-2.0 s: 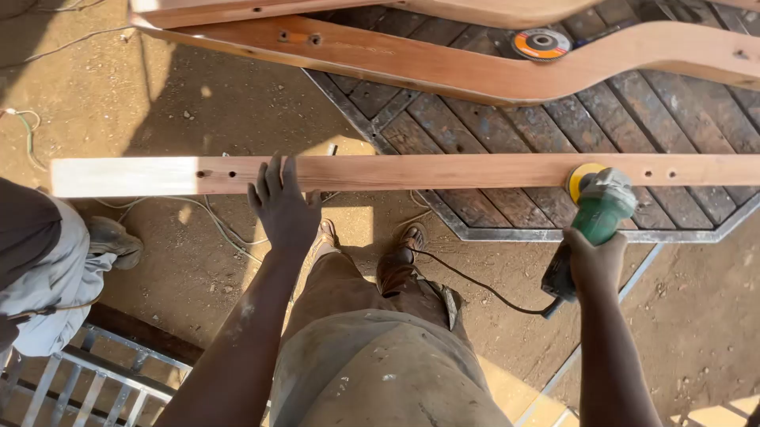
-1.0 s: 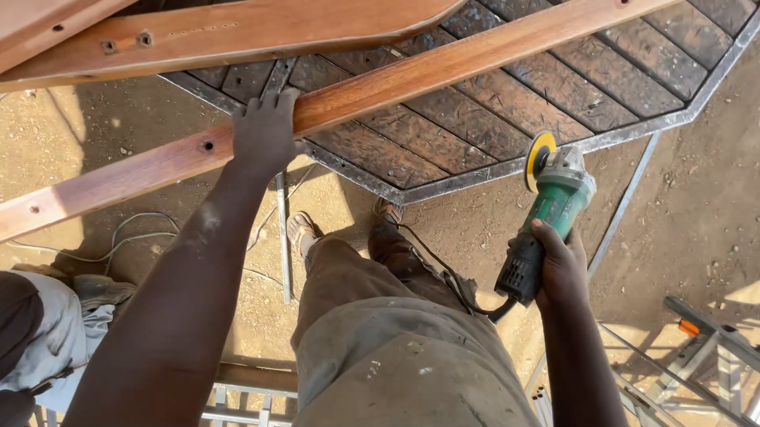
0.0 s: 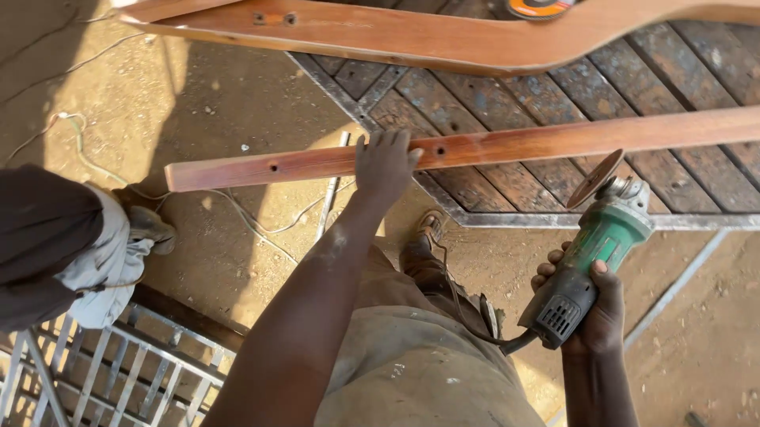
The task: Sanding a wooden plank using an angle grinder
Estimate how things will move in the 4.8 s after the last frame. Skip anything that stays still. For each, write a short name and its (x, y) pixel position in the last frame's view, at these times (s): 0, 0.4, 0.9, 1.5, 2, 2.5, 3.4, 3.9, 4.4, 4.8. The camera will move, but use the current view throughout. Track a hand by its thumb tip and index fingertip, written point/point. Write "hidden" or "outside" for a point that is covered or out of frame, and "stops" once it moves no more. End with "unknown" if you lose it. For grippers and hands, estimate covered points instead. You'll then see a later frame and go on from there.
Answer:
long straight wooden plank: (499, 146) (416, 163) (367, 171) (362, 175) (358, 175) (346, 177) (367, 171) (362, 174) (388, 168) (390, 168)
green angle grinder with yellow disc: (600, 247) (442, 210) (273, 224) (264, 232) (255, 223) (200, 227) (290, 219) (227, 230) (252, 231) (317, 229)
left hand: (418, 149)/(408, 137) (213, 167)/(180, 166) (181, 173)/(201, 180) (230, 177)/(245, 181) stops
right hand: (596, 266)/(569, 247) (430, 245)/(429, 231) (246, 258)/(285, 242) (236, 255)/(274, 245) (226, 241)/(265, 233) (175, 253)/(216, 232) (265, 238)/(299, 233) (199, 255)/(241, 237) (226, 257)/(269, 239) (289, 249)/(326, 246)

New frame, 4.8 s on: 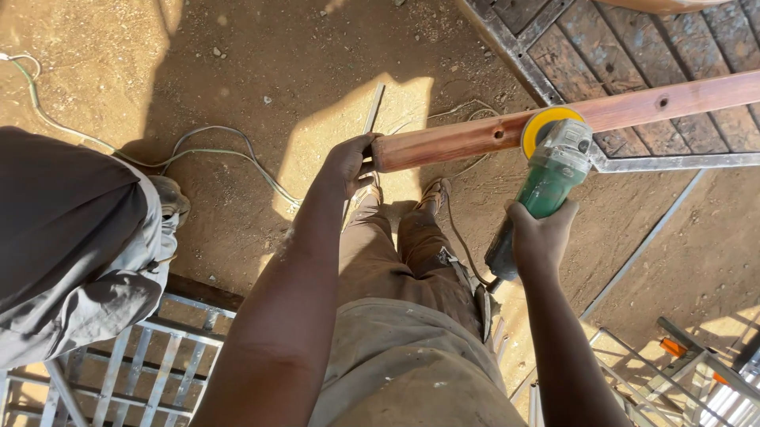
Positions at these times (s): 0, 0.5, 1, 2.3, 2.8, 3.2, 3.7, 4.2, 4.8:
long straight wooden plank: (600, 114) (572, 119) (566, 121) (549, 131) (556, 127) (565, 127) (581, 125) (561, 128) (579, 125)
green angle grinder with yellow disc: (546, 184) (426, 204) (424, 215) (509, 206) (483, 203) (513, 197) (534, 188) (445, 198) (533, 182)
right hand: (509, 208)/(551, 202) (414, 241)/(447, 207) (411, 252)/(445, 219) (481, 237)/(518, 223) (462, 238)/(497, 210) (488, 230)/(525, 205) (507, 218)/(547, 198) (438, 239)/(466, 202) (506, 212)/(543, 192)

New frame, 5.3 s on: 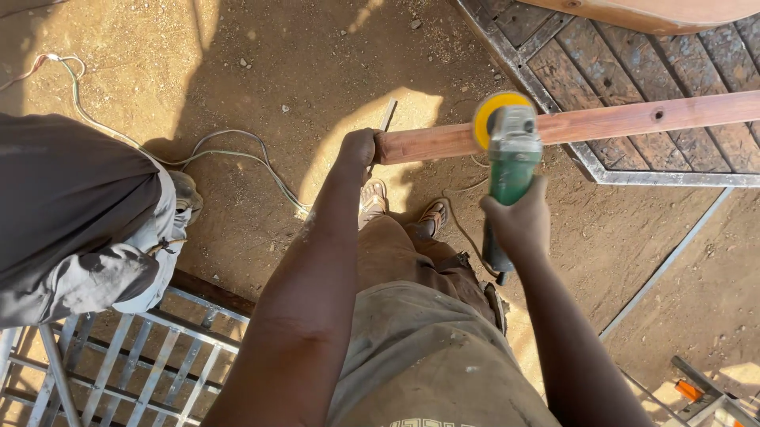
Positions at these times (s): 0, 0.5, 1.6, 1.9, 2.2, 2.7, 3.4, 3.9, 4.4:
long straight wooden plank: (582, 125) (632, 118) (619, 120) (608, 121) (619, 118) (614, 120) (600, 119) (588, 120) (630, 117)
green angle grinder with yellow disc: (512, 172) (589, 161) (693, 173) (682, 173) (534, 182) (653, 191) (570, 191) (421, 174) (578, 177)
left hand: (375, 128)/(385, 147) (390, 126)/(388, 139) (386, 126)/(373, 137) (386, 127)/(371, 138) (389, 126)/(374, 137) (388, 126)/(377, 135) (340, 131)/(373, 135) (324, 132)/(373, 135) (346, 122)/(378, 134)
right hand: (483, 205)/(520, 184) (558, 185)/(599, 166) (658, 199)/(700, 184) (648, 194)/(687, 182) (539, 219)/(556, 182) (620, 206)/(661, 201) (538, 213)/(579, 205) (408, 212)/(442, 185) (543, 195)/(587, 190)

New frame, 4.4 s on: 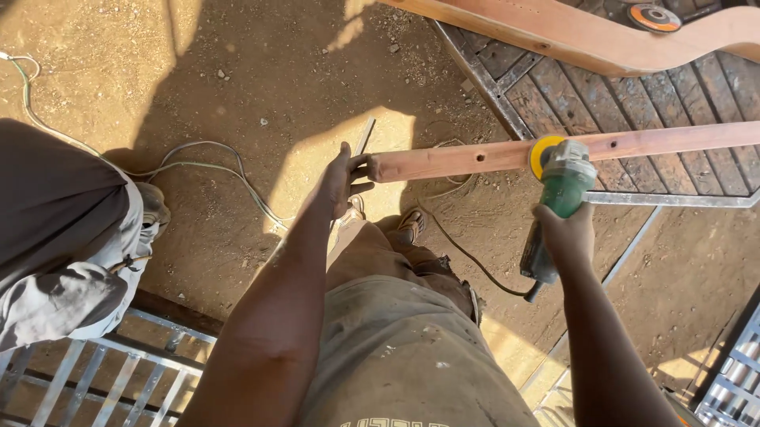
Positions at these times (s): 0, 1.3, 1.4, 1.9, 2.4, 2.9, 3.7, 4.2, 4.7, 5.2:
long straight wooden plank: (600, 146) (672, 141) (672, 140) (677, 141) (669, 141) (697, 139) (668, 143) (631, 146) (619, 148) (624, 145)
green angle grinder with yellow disc: (560, 197) outside (757, 164) (669, 160) (749, 175) (705, 183) (669, 183) (700, 200) (604, 198) (600, 186)
left hand: (345, 141)/(373, 152) (517, 161)/(478, 134) (544, 163)/(510, 136) (564, 158)/(525, 136) (561, 157)/(521, 138) (547, 165)/(515, 136) (540, 169)/(497, 135) (435, 165)/(388, 151) (408, 171)/(389, 153) (411, 170)/(390, 154)
right hand: (531, 213)/(567, 209) (746, 175)/outside (726, 178)/(758, 176) (664, 197)/(678, 174) (721, 192)/(751, 185) (692, 214)/(710, 195) (666, 221)/(678, 193) (678, 221)/(699, 214) (589, 230)/(611, 208) (581, 219)/(606, 200)

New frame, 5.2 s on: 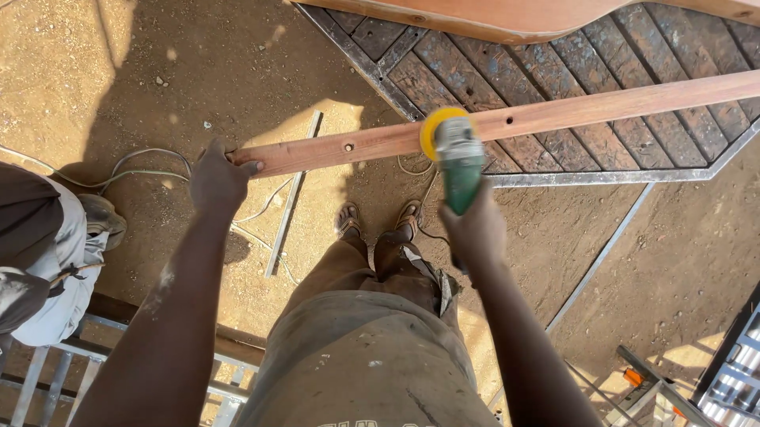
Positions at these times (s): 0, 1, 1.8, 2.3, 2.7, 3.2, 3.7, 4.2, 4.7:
long straight wooden plank: (499, 122) (501, 120) (515, 117) (524, 121) (567, 114) (599, 107) (595, 107) (597, 108) (606, 107)
green angle grinder with yellow disc: (461, 171) (388, 168) (475, 146) (458, 155) (684, 134) outside (726, 110) (757, 115) (747, 129)
left hand: (260, 167)/(237, 152) (258, 163)/(234, 147) (258, 165)/(232, 151) (262, 162)/(233, 148) (361, 145)/(326, 130) (518, 135)/(510, 102) (505, 137)/(506, 102) (514, 139)/(511, 103) (517, 138)/(508, 108)
right hand: (440, 209)/(473, 185) (381, 206)/(409, 172) (445, 177)/(486, 158) (454, 196)/(482, 163) (668, 161)/(691, 155) (742, 130)/outside (713, 147)/(737, 125) (727, 137)/(754, 129) (726, 160)/(758, 144)

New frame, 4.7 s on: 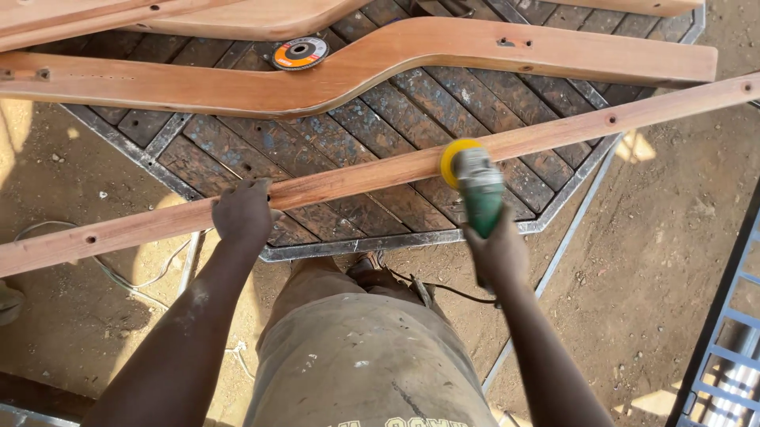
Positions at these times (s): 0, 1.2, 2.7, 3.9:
long straight wooden plank: (380, 173) (356, 177) (345, 180) (433, 159)
green angle grinder with yellow disc: (481, 197) (489, 207) (295, 225) (573, 164)
left hand: (276, 213)/(267, 184) (271, 212)/(260, 182) (143, 244)/(130, 215) (374, 187)/(376, 155)
right hand: (462, 231)/(499, 211) (462, 229)/(499, 218) (286, 268)/(320, 232) (558, 200)/(591, 180)

